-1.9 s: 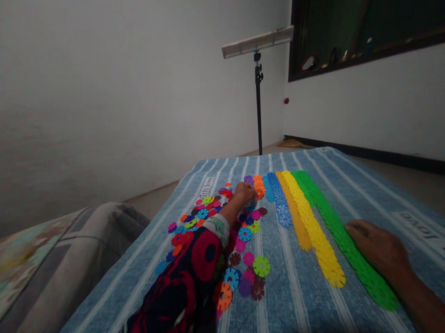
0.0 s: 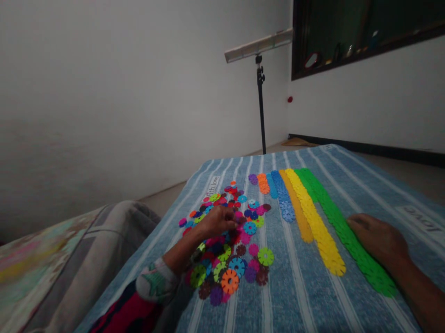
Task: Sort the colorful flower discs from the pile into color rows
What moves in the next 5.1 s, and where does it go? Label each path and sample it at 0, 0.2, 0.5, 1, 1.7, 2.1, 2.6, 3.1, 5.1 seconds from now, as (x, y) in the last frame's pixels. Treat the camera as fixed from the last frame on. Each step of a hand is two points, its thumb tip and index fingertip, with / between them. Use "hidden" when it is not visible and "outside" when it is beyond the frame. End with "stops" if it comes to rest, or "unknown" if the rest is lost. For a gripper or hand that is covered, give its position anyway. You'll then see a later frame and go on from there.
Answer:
orange flower disc: (230, 281) (230, 281) (233, 283) (236, 282) hidden hidden (266, 190) stops
left hand: (234, 226)/(234, 228) (224, 262)/(224, 263) (223, 287)/(221, 283) (234, 283)/(225, 281) (261, 190)/(262, 192) (260, 195)/(258, 189) (263, 195)/(261, 191) (248, 200)/(249, 197) (211, 235)/(215, 234)
right hand: (350, 220)/(347, 224) (351, 220)/(349, 224) (354, 221)/(354, 224) (353, 220)/(351, 224) (349, 219)/(345, 223) (348, 219)/(345, 223) (349, 220)/(346, 225) (352, 220)/(351, 225) (357, 223)/(359, 229)

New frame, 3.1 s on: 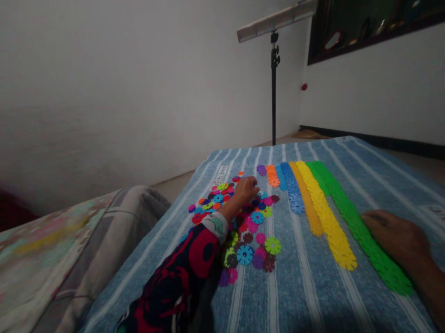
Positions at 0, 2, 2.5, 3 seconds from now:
left hand: (255, 190)/(256, 187) (218, 221)/(222, 220) (220, 220)/(223, 221) (224, 225)/(227, 224)
right hand: (365, 215)/(362, 220) (370, 218)/(370, 224) stops

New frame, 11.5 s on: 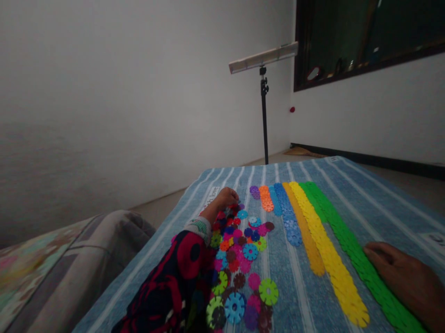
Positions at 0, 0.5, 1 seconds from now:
left hand: (237, 204)/(238, 203) (239, 210)/(241, 209) (249, 198)/(250, 198)

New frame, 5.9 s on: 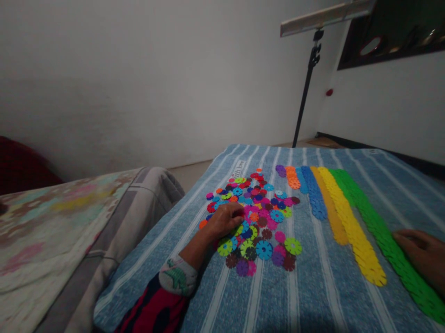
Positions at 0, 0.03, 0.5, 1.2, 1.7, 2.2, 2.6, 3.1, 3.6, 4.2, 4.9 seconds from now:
lime green flower disc: hidden hidden (237, 227) (237, 227) (237, 222) (242, 219) (248, 219) (274, 215) hidden hidden hidden
left hand: (241, 219)/(243, 217) (241, 219)/(243, 217) (236, 213)/(239, 214) (236, 232)/(232, 225) (239, 223)/(231, 220) (244, 212)/(236, 217) (249, 219)/(244, 217) (269, 216)/(273, 216) (279, 208)/(282, 211) (280, 211)/(281, 210) (285, 212)/(289, 208)
right hand: (398, 234)/(395, 240) (398, 234)/(395, 240) (397, 234)/(395, 239) (394, 234)/(392, 237) (391, 230)/(387, 233) (391, 231)/(388, 234) (391, 231)/(388, 234) (389, 230)/(383, 233) stops

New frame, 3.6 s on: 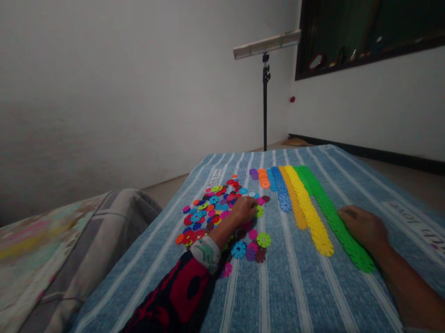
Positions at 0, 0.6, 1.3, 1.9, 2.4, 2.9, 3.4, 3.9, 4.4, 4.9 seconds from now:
lime green flower disc: (264, 240) (264, 240) (264, 240) (267, 241) (270, 239) (267, 226) stops
lime green flower disc: (259, 212) (260, 211) (261, 212) (268, 238) hidden hidden hidden hidden hidden hidden
left hand: (253, 211)/(256, 213) (254, 213)/(256, 212) (258, 214)/(262, 209) (264, 244)/(262, 239) (266, 246)/(267, 239) (265, 229)/(268, 227) unknown

